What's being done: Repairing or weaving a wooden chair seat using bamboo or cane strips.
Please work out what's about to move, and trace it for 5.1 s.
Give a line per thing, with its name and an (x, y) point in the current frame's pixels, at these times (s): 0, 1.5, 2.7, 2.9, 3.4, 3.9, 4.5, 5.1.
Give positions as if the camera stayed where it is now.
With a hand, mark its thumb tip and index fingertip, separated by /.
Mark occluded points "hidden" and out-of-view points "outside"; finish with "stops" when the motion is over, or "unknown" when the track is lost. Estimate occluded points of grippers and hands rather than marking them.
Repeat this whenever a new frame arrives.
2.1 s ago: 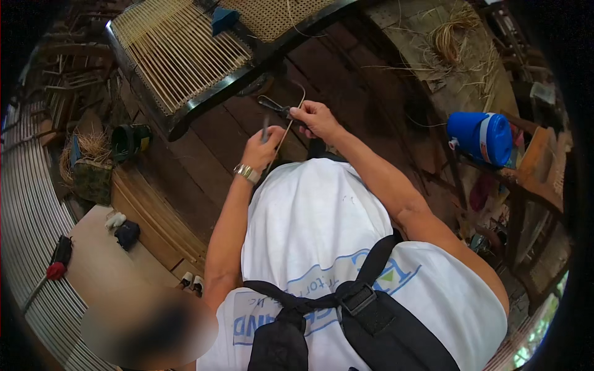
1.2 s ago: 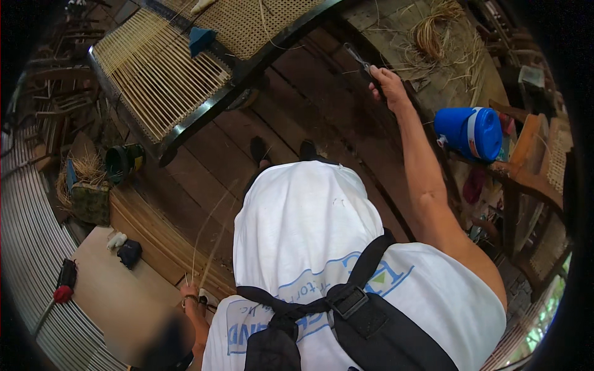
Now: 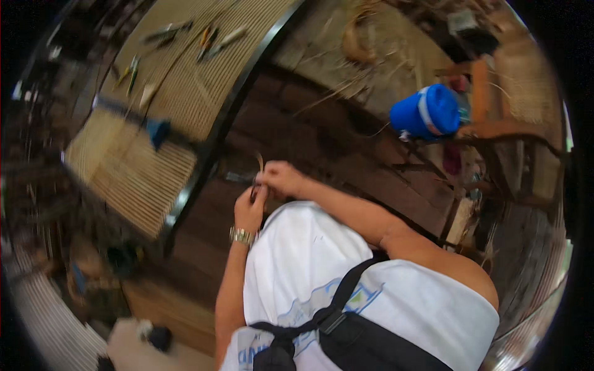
thin cane strip: (261, 165) (195, 267) (180, 270) (176, 295) (167, 326) (133, 282) (110, 265) (104, 262)
small knife: (253, 194) hidden (171, 345) (174, 357) outside (146, 308) (89, 276) (54, 247)
left hand: (266, 188)/(266, 195) (196, 266)/(198, 265) (165, 332)/(166, 330) (168, 346)/(167, 344) (165, 361)/(165, 363) (143, 300)/(143, 297) (88, 270)/(91, 270) (55, 240)/(57, 239)
right hand: (258, 177)/(266, 182) (294, 43)/(295, 46) (217, 167)/(220, 164) (199, 198)/(203, 195) (180, 257)/(180, 254) (143, 276)/(145, 275) (134, 257)/(140, 257) (245, 296)/(254, 299)

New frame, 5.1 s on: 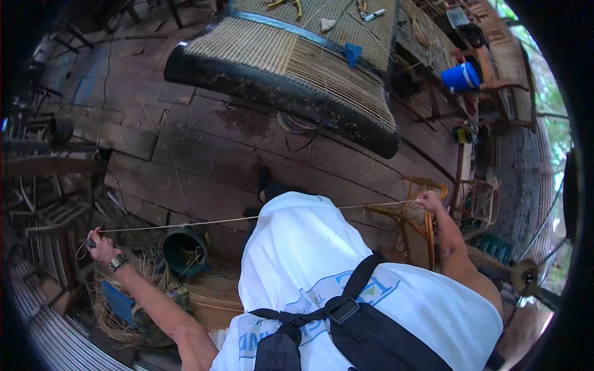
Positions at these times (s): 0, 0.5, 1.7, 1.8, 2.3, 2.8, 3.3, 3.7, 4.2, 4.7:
thin cane strip: (246, 218) (264, 140) (271, 157) (274, 155) (275, 176) (259, 164) (281, 190) (266, 182) (252, 172) (269, 148)
small knife: (89, 243) (124, 181) (184, 111) (185, 109) (155, 143) (256, 159) (251, 156) (248, 154) (257, 137) (265, 124)
left hand: (91, 230)/(94, 229) (140, 180)/(126, 174) (195, 124)/(189, 129) (195, 122)/(188, 127) (156, 135)/(152, 134) (255, 171)/(253, 170) (201, 148)/(197, 146) (246, 162)/(244, 157) (258, 157)/(251, 149) (269, 137)/(268, 138)
right hand: (415, 200)/(420, 202) (312, 159)/(311, 160) (353, 199)/(356, 204) (355, 195)/(357, 200) (384, 223)/(387, 228) (267, 171)/(271, 165) (356, 241)/(366, 239) (287, 202)/(289, 201) (260, 188)/(260, 186) (269, 162)/(265, 158)

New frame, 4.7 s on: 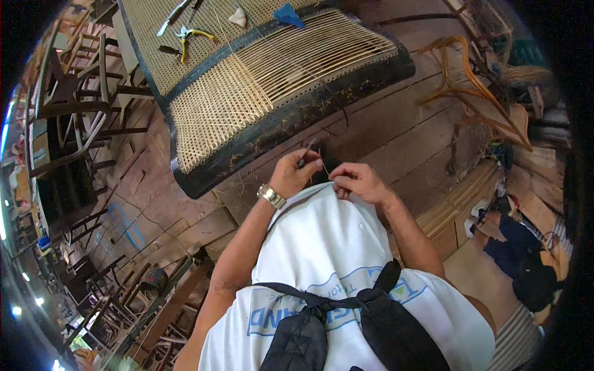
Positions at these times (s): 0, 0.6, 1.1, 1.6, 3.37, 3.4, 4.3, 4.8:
thin cane strip: (326, 169) (322, 141) (357, 119) (374, 102) (416, 109) (417, 107) (384, 139) (376, 151)
small knife: (304, 156) (294, 114) (296, 104) (305, 103) (265, 21) (265, 19) (264, 71) (303, 85)
left hand: (319, 164)/(317, 161) (317, 131)/(314, 129) (287, 102)/(303, 88) (296, 104)/(311, 89) (266, 28)/(264, 18) (265, 26)/(263, 16) (273, 77)/(271, 74) (297, 81)/(305, 66)
right hand: (337, 180)/(331, 177) (326, 148)/(326, 152) (358, 133)/(358, 137) (370, 113)/(369, 114) (422, 119)/(421, 124) (424, 116)/(423, 121) (388, 153)/(388, 154) (379, 160)/(381, 162)

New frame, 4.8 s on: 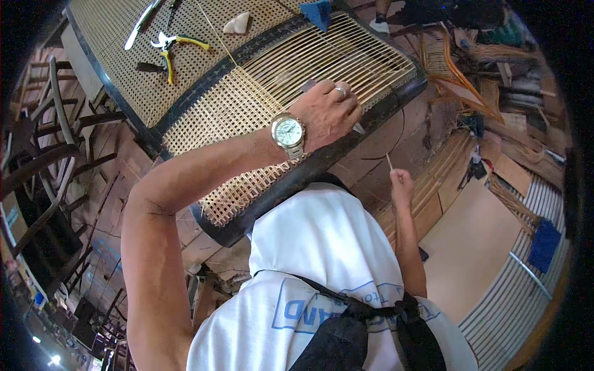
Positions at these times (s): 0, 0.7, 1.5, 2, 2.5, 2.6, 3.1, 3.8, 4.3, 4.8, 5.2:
thin cane strip: (389, 161) (382, 192) (373, 204) (372, 200) (372, 201) (373, 201) (350, 119) (344, 116) (341, 110) stops
small knife: (355, 125) (358, 126) (352, 129) (352, 127) (354, 125) (350, 119) (320, 111) (322, 110) (319, 101) (321, 106) (314, 102)
left hand: (345, 120)/(356, 104) (347, 120)/(359, 105) (342, 120)/(352, 109) (339, 119)/(350, 107) (342, 117)/(351, 107) (339, 107)/(342, 98) (326, 119)/(322, 118) (332, 118)/(326, 119) (330, 105)/(325, 103) (330, 109)/(322, 111) (323, 107)/(315, 108)
right hand: (393, 171)/(393, 171) (384, 199)/(383, 198) (376, 211)/(376, 210) (374, 206)/(374, 205) (374, 209)/(373, 208) (375, 206)/(374, 206) (355, 130)/(356, 126) (353, 124)/(356, 124) stops

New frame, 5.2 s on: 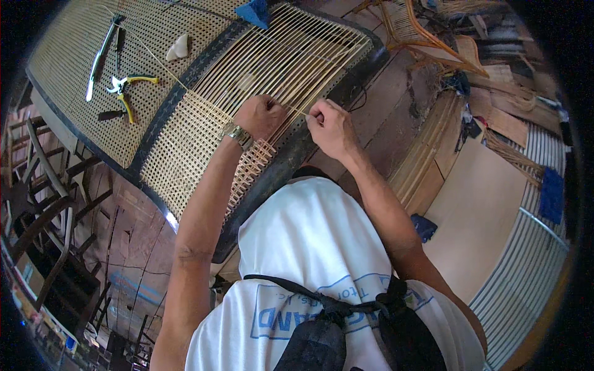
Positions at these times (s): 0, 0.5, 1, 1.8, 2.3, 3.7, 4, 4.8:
thin cane strip: (297, 109) (295, 109) (289, 106) (289, 106) (292, 108) (287, 105) stops
small knife: (270, 105) (247, 96) (224, 88) hidden hidden hidden hidden hidden
left hand: (279, 107)/(273, 110) (276, 106)/(272, 108) (239, 86)/(239, 86) (274, 103)/(269, 108) (276, 104)/(272, 106) (265, 99)/(260, 100) (265, 99)/(259, 103) (257, 99)/(253, 105)

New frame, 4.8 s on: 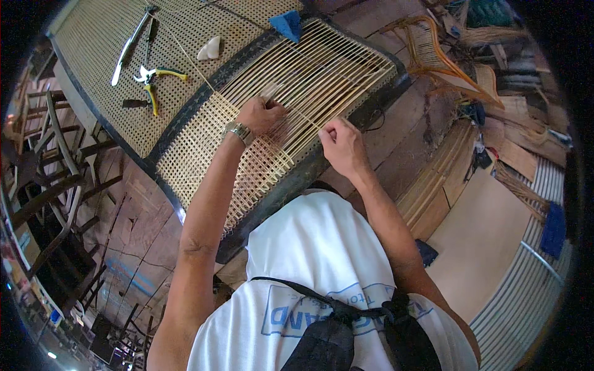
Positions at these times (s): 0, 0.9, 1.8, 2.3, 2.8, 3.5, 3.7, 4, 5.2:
thin cane strip: (305, 119) (303, 116) (291, 128) (258, 137) (249, 279) (62, 115) (218, 143) (319, 169) (287, 120)
small knife: hidden hidden hidden hidden (43, 319) (78, 79) (103, 47) (272, 140) (278, 99)
left hand: (281, 111)/(276, 116) (274, 104)/(271, 107) (175, 78)/(170, 77) unknown
right hand: (323, 130)/(328, 130) (328, 134)/(333, 134) (349, 173)/(349, 171) (422, 212)/(429, 210) (251, 226)/(260, 206) (186, 127)/(182, 129) (333, 140)/(328, 129) (398, 233)/(398, 229) (293, 133)/(296, 135)

